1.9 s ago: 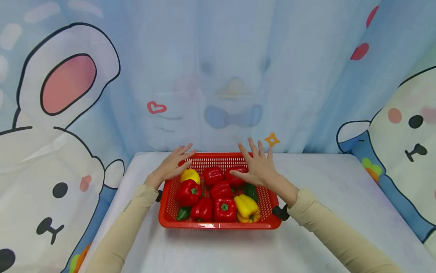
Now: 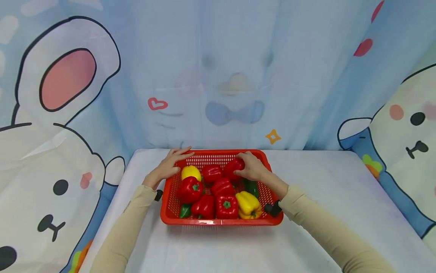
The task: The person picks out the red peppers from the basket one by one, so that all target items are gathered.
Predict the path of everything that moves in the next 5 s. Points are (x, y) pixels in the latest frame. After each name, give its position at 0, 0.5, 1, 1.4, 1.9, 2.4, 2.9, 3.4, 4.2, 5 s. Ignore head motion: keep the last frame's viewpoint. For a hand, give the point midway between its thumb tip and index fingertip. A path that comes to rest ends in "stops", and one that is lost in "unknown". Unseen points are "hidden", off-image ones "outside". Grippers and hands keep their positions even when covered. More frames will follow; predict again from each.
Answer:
red bell pepper: (234, 168) (235, 169) (235, 173) (237, 178) (239, 181) (240, 178) (247, 162) (273, 146) (296, 164) (297, 168)
right hand: (246, 164) (246, 164) (240, 167) (244, 167) (247, 174) (247, 169) (259, 156) (283, 144) (307, 161) (307, 164)

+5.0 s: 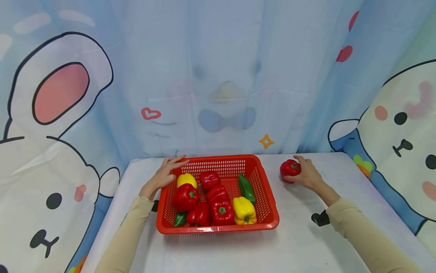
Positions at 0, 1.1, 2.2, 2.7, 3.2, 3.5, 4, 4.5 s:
red bell pepper: (185, 197) (185, 197) (186, 197) (195, 187) (221, 167) (243, 158) (288, 149) (315, 155)
right hand: (300, 167) (239, 166) (200, 191) (209, 178) (235, 161) (256, 152) (302, 144) (329, 151)

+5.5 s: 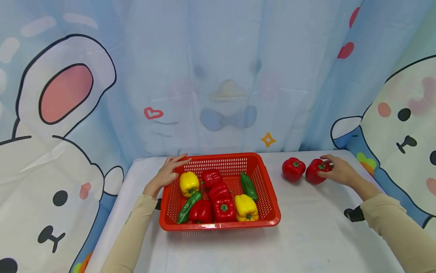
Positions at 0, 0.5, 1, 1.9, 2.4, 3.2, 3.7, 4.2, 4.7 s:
red bell pepper: (223, 210) (223, 210) (223, 210) (223, 210) (223, 210) (224, 208) (229, 200) (248, 178) (289, 154)
right hand: (328, 165) (327, 166) (318, 158) (244, 179) (238, 205) (234, 206) (241, 196) (260, 174) (303, 151)

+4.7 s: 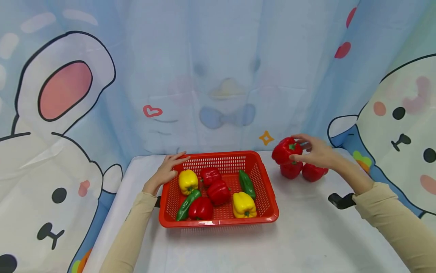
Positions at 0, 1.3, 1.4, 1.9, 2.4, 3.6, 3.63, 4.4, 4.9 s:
red bell pepper: (287, 152) (343, 167) (341, 169) (337, 172) stops
right hand: (301, 149) (357, 161) (354, 163) (351, 166) (352, 164) (252, 155) (249, 156) (220, 169) (218, 175)

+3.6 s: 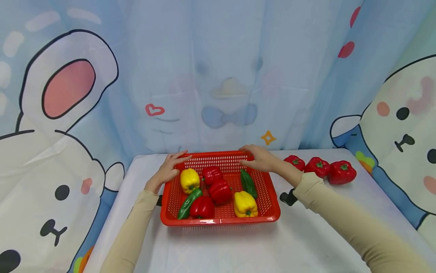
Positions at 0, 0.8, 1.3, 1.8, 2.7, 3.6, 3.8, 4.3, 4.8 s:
red bell pepper: (213, 176) (213, 176) (210, 175) (211, 175) (212, 173) (250, 156) (266, 156) (297, 175) (304, 187)
right hand: (251, 155) (222, 168) (219, 175) (222, 173) (223, 172) (262, 155) (279, 155) (312, 174) (316, 185)

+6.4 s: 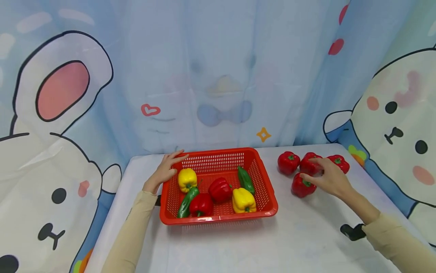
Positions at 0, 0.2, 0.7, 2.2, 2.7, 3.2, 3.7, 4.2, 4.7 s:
red bell pepper: (220, 190) (220, 190) (220, 190) (220, 189) (221, 180) (232, 171) (253, 159) (286, 161) (317, 166)
right hand: (314, 168) (301, 160) (254, 160) (235, 185) (236, 177) (244, 169) (265, 156) (297, 157) (329, 164)

